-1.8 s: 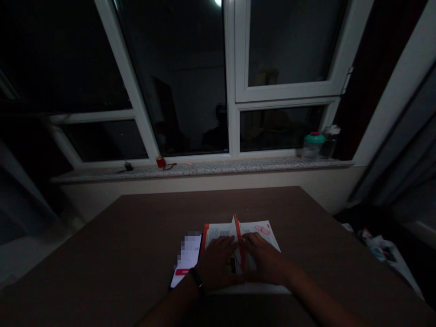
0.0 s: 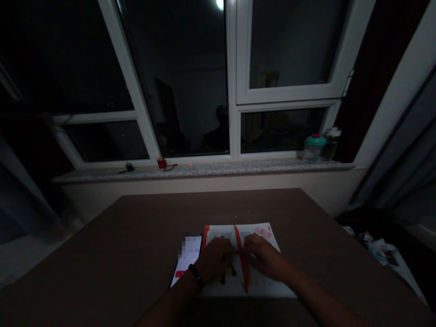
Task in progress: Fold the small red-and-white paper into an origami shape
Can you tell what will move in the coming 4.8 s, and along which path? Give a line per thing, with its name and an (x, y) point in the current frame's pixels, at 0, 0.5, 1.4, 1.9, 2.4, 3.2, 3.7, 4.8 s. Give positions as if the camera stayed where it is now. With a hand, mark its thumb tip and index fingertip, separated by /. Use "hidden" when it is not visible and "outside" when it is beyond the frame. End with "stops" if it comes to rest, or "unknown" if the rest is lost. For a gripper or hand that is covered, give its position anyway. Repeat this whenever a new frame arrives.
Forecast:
small red-and-white origami paper: (242, 257) (242, 257) (240, 244) stops
left hand: (235, 262)/(239, 255) (233, 257)/(239, 253) (242, 272)/(242, 244) (240, 271)/(240, 244) (234, 263)/(239, 244) (242, 273)/(240, 243) (236, 263)/(241, 244) (236, 266)/(240, 243)
right hand: (249, 261)/(243, 257) (250, 258)/(242, 256) (246, 263)/(240, 245) (248, 257)/(239, 246) (248, 255)/(238, 246) (246, 269)/(239, 244) stops

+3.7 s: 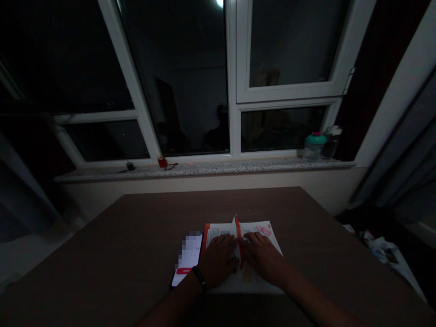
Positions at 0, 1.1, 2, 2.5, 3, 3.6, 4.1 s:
small red-and-white origami paper: (238, 241) (238, 240) (238, 242) (243, 249) stops
left hand: (236, 262)/(241, 242) (236, 264)/(240, 242) (234, 266)/(243, 256) (240, 265)/(246, 256) (239, 257)/(241, 261) (239, 260)/(238, 259) (237, 255)/(235, 256)
right hand: (247, 254)/(237, 243) (244, 266)/(238, 240) (254, 251)/(240, 244) (249, 271)/(240, 251) (248, 258)/(246, 259) (246, 258)/(245, 260) (248, 255)/(248, 256)

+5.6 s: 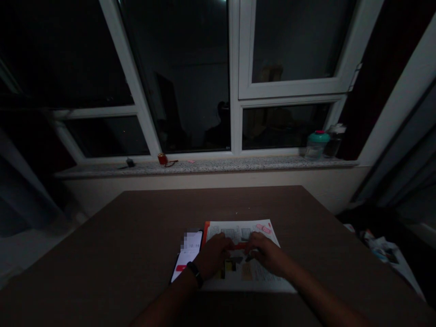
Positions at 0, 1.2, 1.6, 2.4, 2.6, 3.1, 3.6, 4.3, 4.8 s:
left hand: (225, 253)/(232, 251) (231, 257)/(238, 261) (240, 274)/(244, 257) (242, 272)/(245, 255) (241, 272)/(244, 256) (238, 265)/(247, 258) (236, 259)/(244, 252) (237, 251)/(241, 249) (238, 247)/(239, 249)
right hand: (255, 254)/(248, 255) (255, 253)/(247, 249) (249, 246)/(245, 249) (250, 257)/(242, 243) (251, 256)/(244, 239) (250, 249)/(242, 244) (248, 259)/(240, 245) (248, 252)/(242, 250) (245, 248)/(247, 253)

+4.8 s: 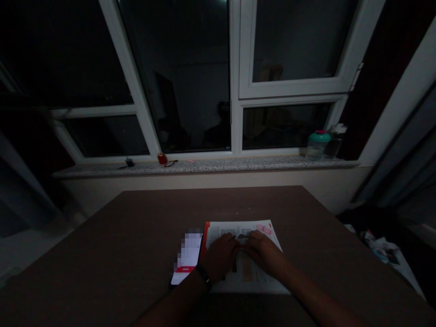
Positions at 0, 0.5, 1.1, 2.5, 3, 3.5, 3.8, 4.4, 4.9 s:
small red-and-white origami paper: (241, 244) (241, 246) (241, 245) (241, 239) (243, 253) stops
left hand: (238, 248)/(240, 250) (239, 251)/(239, 248) (237, 246)/(237, 248) (236, 255)/(237, 250) (241, 266)/(244, 256) (240, 268)/(246, 254) (238, 268)/(246, 256) stops
right hand: (246, 249)/(248, 254) (246, 250)/(246, 253) (247, 247)/(247, 249) (254, 247)/(245, 245) (248, 246)/(245, 243) (248, 248)/(244, 243) (247, 248)/(244, 243) (246, 254)/(242, 241) (249, 256)/(244, 246)

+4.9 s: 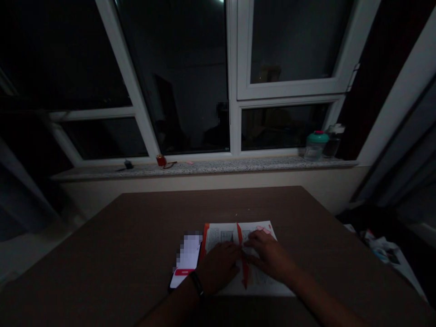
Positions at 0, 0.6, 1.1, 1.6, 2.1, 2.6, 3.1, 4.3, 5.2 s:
left hand: (236, 269)/(246, 258) (243, 274)/(246, 263) (246, 291)/(250, 267) (246, 291)/(252, 266) (245, 288)/(247, 262) (234, 261)/(243, 248) (234, 263)/(239, 252) (238, 267)/(240, 249) (239, 262)/(242, 248)
right hand: (249, 258)/(244, 248) (249, 259)/(247, 262) (251, 247)/(246, 248) (253, 249)/(244, 239) (250, 264)/(243, 242) (251, 263)/(243, 243) (250, 259)/(244, 252) (246, 261)/(244, 261) (248, 258)/(245, 256)

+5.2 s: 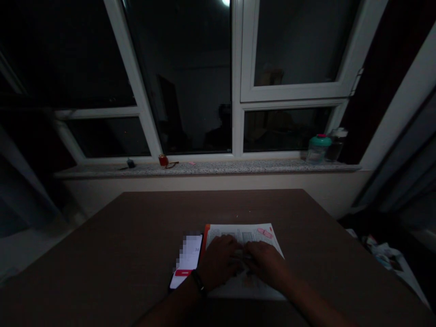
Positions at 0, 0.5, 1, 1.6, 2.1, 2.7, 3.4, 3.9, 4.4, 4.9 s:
left hand: (239, 264)/(242, 250) (240, 260)/(240, 257) (235, 254)/(240, 252) (237, 264)/(241, 260) (240, 258)/(238, 260) (240, 258)/(237, 257) (236, 255)/(237, 256) (230, 257)/(238, 255) (230, 258)/(242, 256) (237, 259)/(241, 260)

